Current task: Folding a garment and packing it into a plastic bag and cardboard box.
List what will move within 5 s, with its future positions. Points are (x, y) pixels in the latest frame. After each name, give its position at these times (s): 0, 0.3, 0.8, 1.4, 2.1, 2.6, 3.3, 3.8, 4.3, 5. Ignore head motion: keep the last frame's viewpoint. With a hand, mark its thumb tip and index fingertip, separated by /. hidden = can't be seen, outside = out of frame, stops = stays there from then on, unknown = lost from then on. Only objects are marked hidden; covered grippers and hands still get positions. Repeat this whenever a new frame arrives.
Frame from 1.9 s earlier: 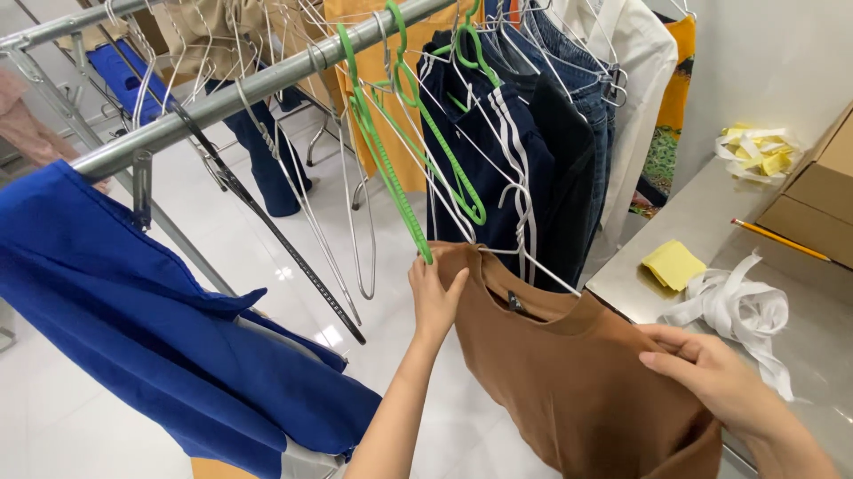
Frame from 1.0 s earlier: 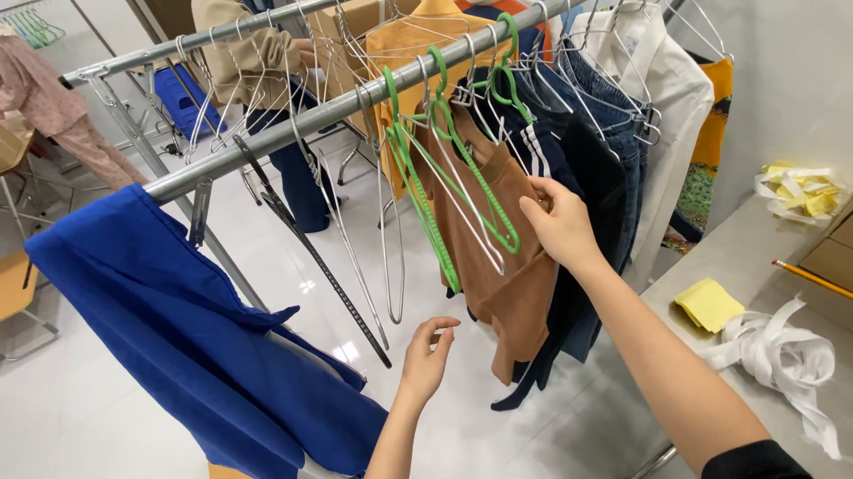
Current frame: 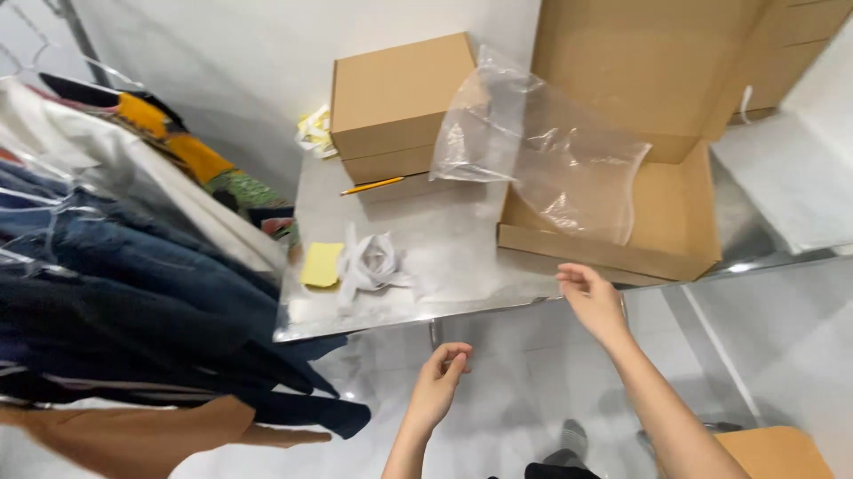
clear plastic zip bag: (540, 153) (540, 153) (531, 160) (564, 196) (572, 220) (586, 224) (591, 221) (608, 224) (600, 226) (601, 235)
left hand: (461, 357)/(471, 352) (568, 304)/(578, 303) (609, 262)/(614, 259) (658, 237)/(646, 229) (546, 236)/(515, 242) (473, 217)/(468, 226) (474, 246)/(478, 244) (510, 255)/(509, 257) (510, 264)/(515, 280) (500, 250)/(500, 273)
right hand: (567, 287)/(560, 271) (660, 216)/(659, 206) (642, 198)/(633, 207) (725, 223)/(724, 226) (711, 249)/(724, 234) (712, 258)/(719, 280) (730, 251)/(723, 246) (752, 253)/(750, 251) (739, 241)/(734, 257) (743, 222)/(734, 243)

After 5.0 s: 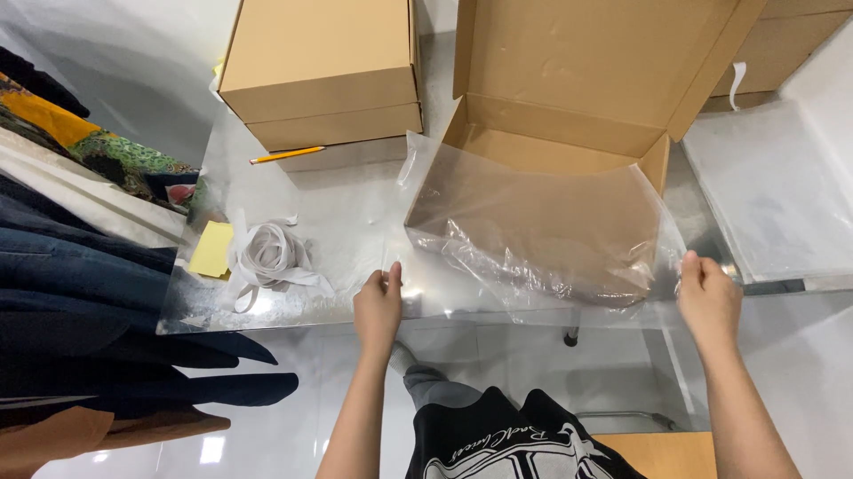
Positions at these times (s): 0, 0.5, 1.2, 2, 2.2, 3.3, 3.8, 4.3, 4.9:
clear plastic zip bag: (540, 239) (532, 253) (533, 260) (534, 270) (537, 282) (547, 238) (520, 256) (515, 272) (508, 291)
left hand: (395, 265)/(398, 290) (374, 292)/(384, 316) (370, 250)/(387, 265) (382, 264)/(388, 269) (388, 267)/(389, 269) (372, 148)/(376, 138) (471, 335)/(473, 359) (522, 396)/(502, 389) (513, 426)/(506, 451)
right hand: (692, 253)/(680, 272) (694, 280)/(690, 295) (693, 242)/(682, 263) (683, 254)/(677, 256) (675, 261)/(672, 249) (726, 254)/(709, 266) (655, 291)/(651, 295) (597, 337)/(591, 343) (509, 430)/(512, 457)

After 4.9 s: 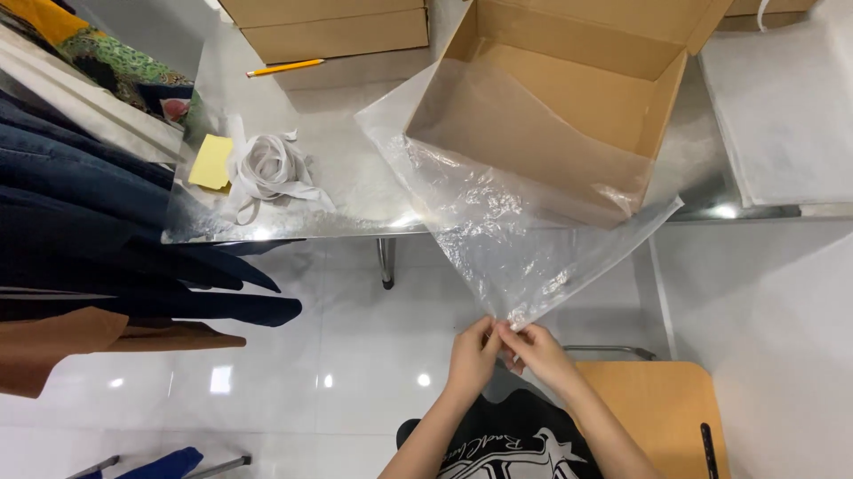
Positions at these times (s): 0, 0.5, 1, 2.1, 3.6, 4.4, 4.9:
clear plastic zip bag: (507, 200) (500, 206) (477, 214) (492, 196) (457, 30) (456, 91) (453, 111)
left hand: (503, 324)/(495, 346) (497, 336)/(481, 361) (389, 319)/(402, 334) (402, 224)/(408, 232) outside/(290, 11) (367, 61)/(368, 71) (370, 76)/(377, 87)
right hand: (499, 327)/(500, 351) (519, 325)/(518, 357) (626, 272)/(616, 305) (580, 156)/(596, 146) outside (539, 52)/(540, 55) (534, 87)/(536, 98)

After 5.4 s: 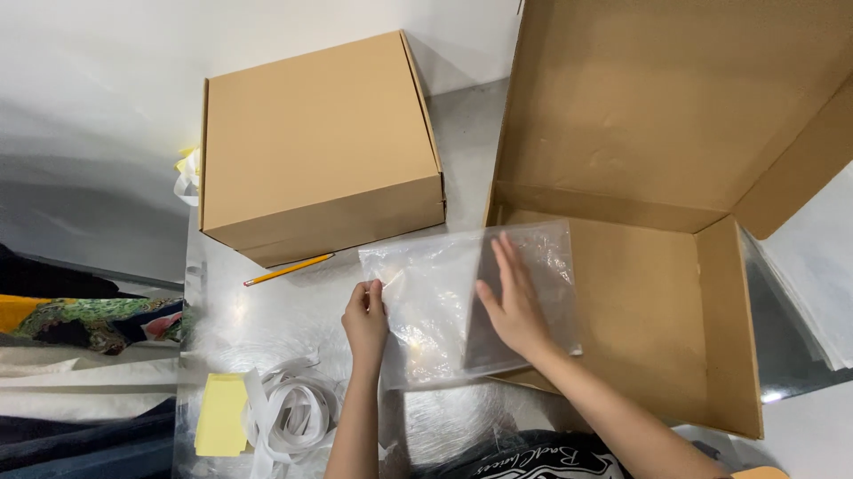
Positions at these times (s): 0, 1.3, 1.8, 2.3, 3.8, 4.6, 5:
clear plastic zip bag: (469, 303) (461, 311) outside outside outside stops
cardboard mailer box with hinged lid: (626, 220) (626, 220) (626, 220) (626, 220) (652, 213) (641, 224) (654, 279)
left hand: (374, 283)/(382, 290) (383, 315)/(379, 308) (756, 306)/(754, 243) outside (601, 303)/(598, 296) (527, 349)/(465, 327) (485, 350)/(473, 327)
right hand: (478, 278)/(492, 239) (531, 290)/(542, 307) outside outside outside (820, 260)/(828, 217) outside

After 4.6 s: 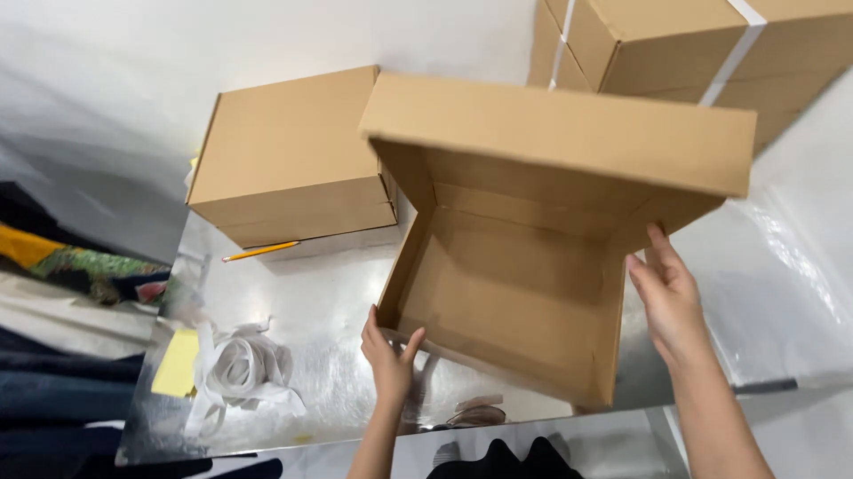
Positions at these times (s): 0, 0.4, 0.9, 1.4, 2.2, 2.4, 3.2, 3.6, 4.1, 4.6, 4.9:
cardboard mailer box with hinged lid: (526, 233) (526, 277) (509, 306) (504, 299) (504, 311) (509, 315) (504, 227) (501, 236) (491, 239) (493, 246) (488, 259)
left hand: (421, 331)/(373, 308) (381, 326)/(381, 309) (357, 321)/(360, 310) (407, 313)/(391, 294) (364, 307)/(384, 316) (290, 275)/(363, 284) (362, 201)/(351, 186) (356, 201)/(349, 185) (368, 208)/(344, 168) (362, 217)/(337, 164) (324, 224)/(332, 182)
right hand: (634, 261)/(652, 229) (668, 350)/(658, 346) (615, 461)/(631, 450) (596, 362)/(635, 350) (668, 426)/(624, 400) (742, 458)/(700, 378) (653, 265)/(680, 272) (654, 263)/(687, 279) (646, 264)/(685, 241) (648, 269)/(685, 259) (645, 301)/(658, 289)

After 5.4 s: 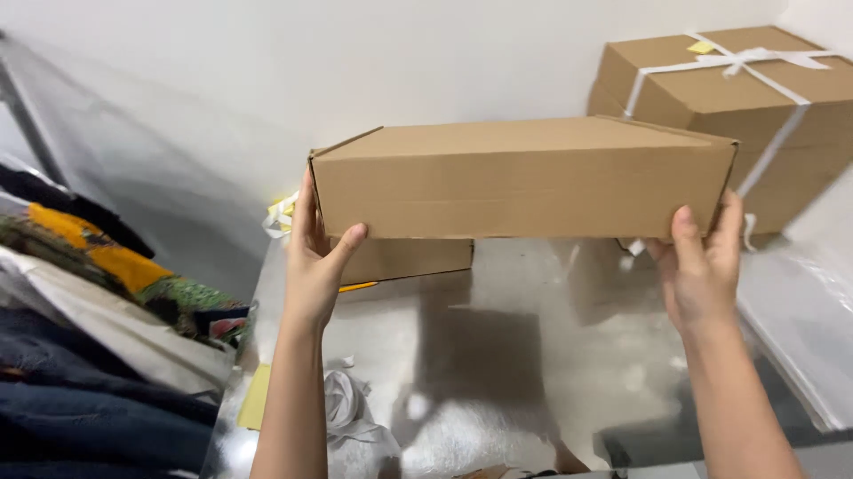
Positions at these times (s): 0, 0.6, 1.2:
cardboard mailer box with hinged lid: (520, 180) (380, 172) (380, 160)
left hand: (360, 225)/(311, 169) (308, 224)/(266, 210) (342, 232)/(301, 226)
right hand: (683, 209)/(704, 183) (454, 206)/(475, 175) (466, 200)/(476, 176)

